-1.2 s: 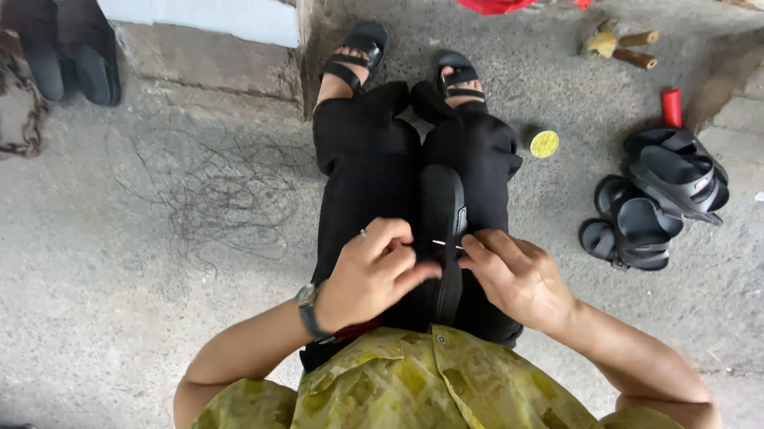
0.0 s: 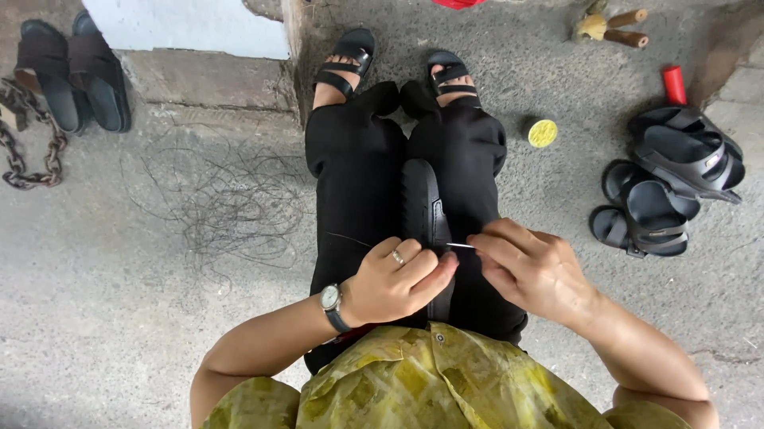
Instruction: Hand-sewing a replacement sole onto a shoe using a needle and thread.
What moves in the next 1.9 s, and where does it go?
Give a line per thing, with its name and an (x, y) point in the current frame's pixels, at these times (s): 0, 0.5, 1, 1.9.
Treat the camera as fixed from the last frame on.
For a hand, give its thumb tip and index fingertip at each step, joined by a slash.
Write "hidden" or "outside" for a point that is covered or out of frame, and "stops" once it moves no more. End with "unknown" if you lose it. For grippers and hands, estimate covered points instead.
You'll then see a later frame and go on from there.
metal sewing awl needle: (463, 245) (466, 255) (460, 249) (441, 237)
black sewing thread: (356, 241) (383, 219) (413, 195) hidden
left hand: (452, 259)/(449, 263) (427, 266)/(407, 242) (381, 104)/(390, 151) (432, 256)/(423, 204)
right hand: (485, 250)/(473, 249) (476, 271)/(471, 228) (461, 242)/(450, 234) (472, 240)/(435, 223)

